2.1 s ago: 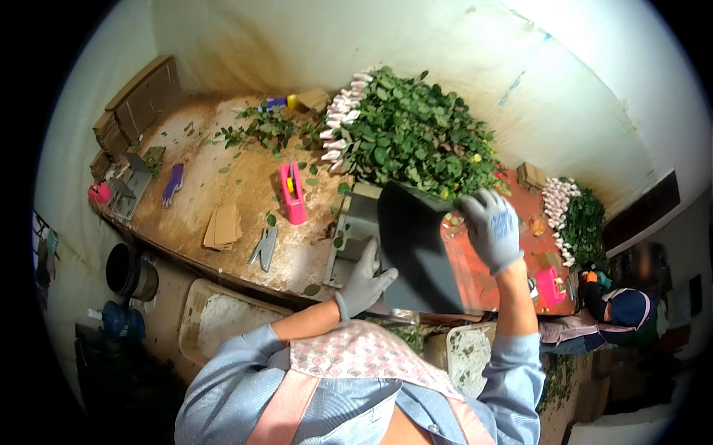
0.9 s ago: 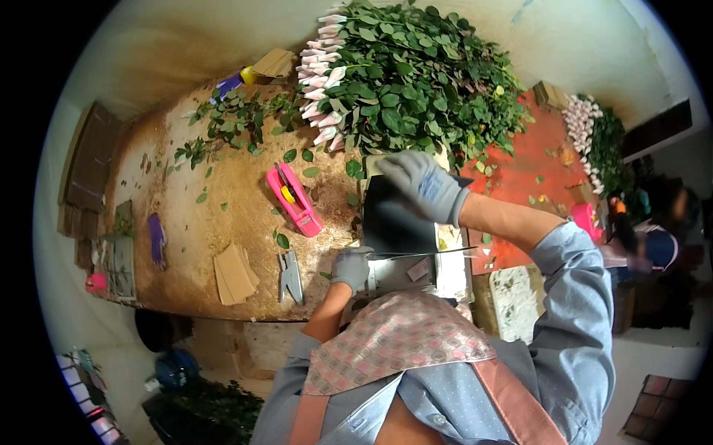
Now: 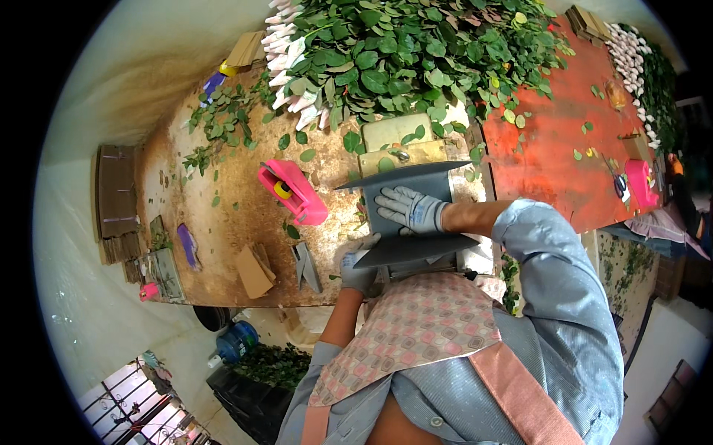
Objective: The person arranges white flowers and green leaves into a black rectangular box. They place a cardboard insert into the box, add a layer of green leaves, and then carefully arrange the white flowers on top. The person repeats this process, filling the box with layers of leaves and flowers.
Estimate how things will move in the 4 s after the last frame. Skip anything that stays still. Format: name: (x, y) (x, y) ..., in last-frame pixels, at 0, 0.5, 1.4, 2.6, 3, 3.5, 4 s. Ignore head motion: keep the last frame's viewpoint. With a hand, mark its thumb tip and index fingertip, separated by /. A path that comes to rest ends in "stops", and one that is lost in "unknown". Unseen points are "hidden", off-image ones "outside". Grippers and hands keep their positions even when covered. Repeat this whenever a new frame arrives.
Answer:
black corrugated wrapping sheet: (408, 195) (403, 194) (428, 199) (410, 177) stops
left hand: (378, 250)/(380, 238) (334, 223)/(334, 209) (428, 245)/(435, 213) (422, 250)/(418, 246) (390, 248)/(378, 238) (274, 267)/(237, 266) (269, 268)/(241, 272)
right hand: (404, 231)/(383, 209) (397, 229)/(379, 207) (398, 230)/(381, 211) (412, 217)/(389, 204) (414, 228)/(393, 207) unknown

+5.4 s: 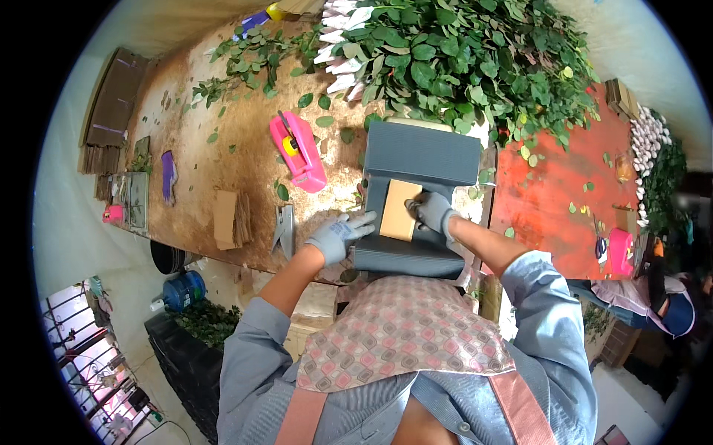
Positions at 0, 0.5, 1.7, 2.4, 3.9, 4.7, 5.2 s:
black corrugated wrapping sheet: (417, 189) (419, 225) (427, 205) (425, 221) (424, 205) stops
white rose with leafy stem: hidden hidden hidden hidden (481, 65) (508, 63) (521, 95)
left hand: (353, 243)/(372, 228) (353, 240)/(373, 228) (366, 226)/(378, 212) (363, 228)/(379, 212) (368, 221)/(381, 203) stops
right hand: (404, 199)/(410, 209) (401, 198)/(409, 196) (387, 261)/(385, 239) (407, 138)/(403, 130) (493, 67)/(488, 30) (533, 80)/(521, 62) (535, 111)/(533, 102)

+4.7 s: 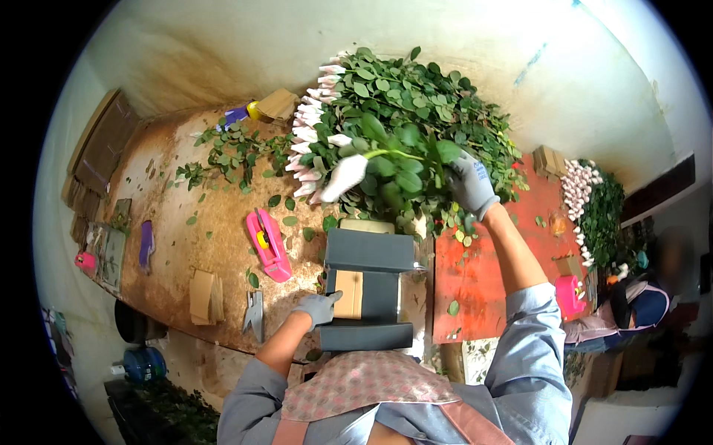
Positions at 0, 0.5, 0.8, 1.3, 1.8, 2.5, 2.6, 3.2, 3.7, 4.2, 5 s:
black corrugated wrapping sheet: (377, 294) (378, 295) (376, 296) (372, 293) (368, 274) (372, 287) stops
white rose with leafy stem: (429, 165) (444, 188) (406, 257) (406, 289) (398, 281) (404, 294) (405, 295) (406, 296) (414, 299) (420, 297) (417, 304)
left hand: (330, 308)/(340, 293) (331, 307)/(341, 292) (331, 309)/(340, 294) (329, 310)/(341, 296) (329, 310)/(339, 299) (330, 319)/(328, 312) (330, 320)/(328, 314) (263, 359)/(260, 343) (333, 343)/(336, 319) (349, 339)/(343, 328) (342, 334)/(342, 326)
right hand: (449, 174)/(439, 162) (457, 197)/(455, 191) (442, 267)/(439, 255) (426, 304)/(424, 294) (357, 285)/(359, 280) (355, 314)/(350, 313) (355, 314)/(350, 314) (344, 315)/(350, 320) (349, 312)/(341, 309) (350, 315)/(342, 311) (433, 264)/(434, 260)

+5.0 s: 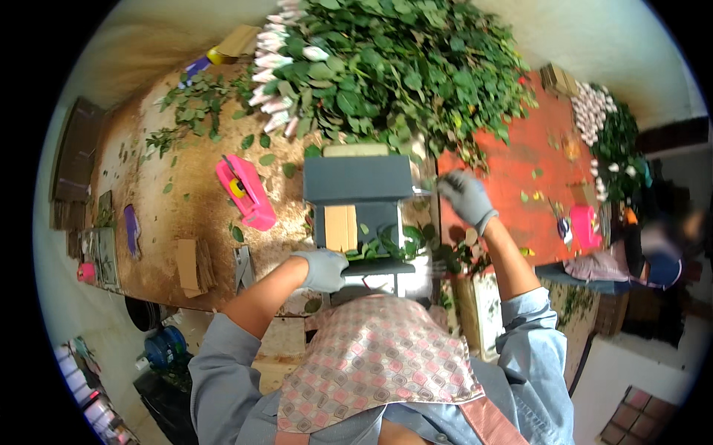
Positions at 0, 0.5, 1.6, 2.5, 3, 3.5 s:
white rose with leafy stem: (396, 78) (405, 83) (416, 234) (409, 240) (416, 238) (407, 242)
left hand: (339, 280)/(340, 269) (341, 278)/(339, 274) (342, 286)/(342, 267) (295, 255)/(295, 250) (337, 299)/(343, 255) (342, 289)/(344, 254)
right hand: (437, 190)/(438, 185) (404, 115)/(408, 109) (364, 240)/(358, 233) (352, 243)/(340, 235) (349, 246)/(344, 242) (410, 232)/(411, 218)

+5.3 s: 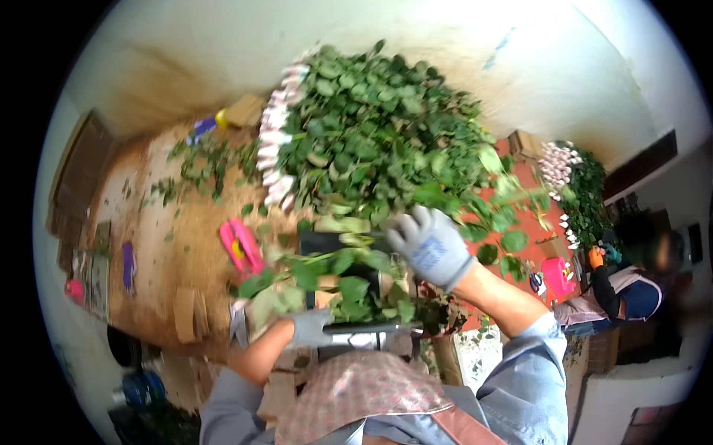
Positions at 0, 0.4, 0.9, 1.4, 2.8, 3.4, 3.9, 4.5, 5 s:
black corrugated wrapping sheet: (354, 267) (352, 276) (349, 274) (350, 280) (350, 278) (348, 280) (349, 273) (361, 279) (350, 283)
white rose with leafy stem: (396, 247) (407, 292) (403, 292) (401, 295) (402, 296) (399, 298) (406, 293) (407, 301) (407, 301)
left hand: (333, 341)/(332, 322) (330, 342)/(331, 325) (329, 344)/(332, 323) (330, 336)/(333, 312) (329, 347)/(328, 313) (327, 355)/(331, 317) (328, 345)/(331, 307) (344, 347)/(343, 315) (326, 347)/(331, 313)
right hand: (400, 243)/(394, 231) (437, 293)/(431, 287) (357, 294)/(351, 282) (344, 300)/(328, 290) (339, 302)/(333, 294) (332, 300)/(331, 297) (343, 300)/(334, 283) (381, 304)/(376, 284) (397, 305)/(403, 288)

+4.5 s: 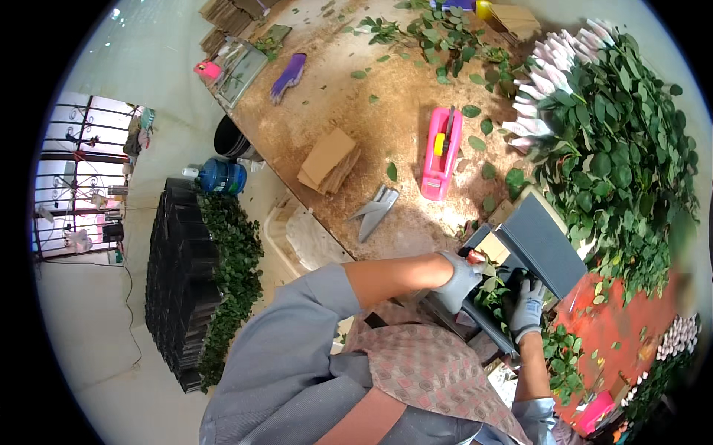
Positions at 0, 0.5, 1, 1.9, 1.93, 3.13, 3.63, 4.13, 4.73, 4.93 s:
white rose with leafy stem: hidden hidden hidden (667, 230) (661, 243) (539, 312) (537, 311) (535, 309) (544, 315) (540, 319)
left hand: (453, 310)/(476, 280) (441, 298)/(469, 270) (436, 297)/(466, 272) (439, 289)/(471, 258) (440, 289)/(472, 259) (443, 304)/(472, 272) (474, 242)/(481, 234) (439, 212)/(441, 206) (456, 271)/(476, 257) (456, 271)/(474, 259)
right hand: (508, 300)/(522, 280) (518, 315)/(534, 304) (615, 223)/(621, 210) (674, 256)/(678, 249) (670, 263)/(673, 256) (496, 257)/(501, 241) (496, 254)/(496, 241) (494, 252)/(495, 239) (502, 274)/(508, 259) (523, 302)/(533, 295)

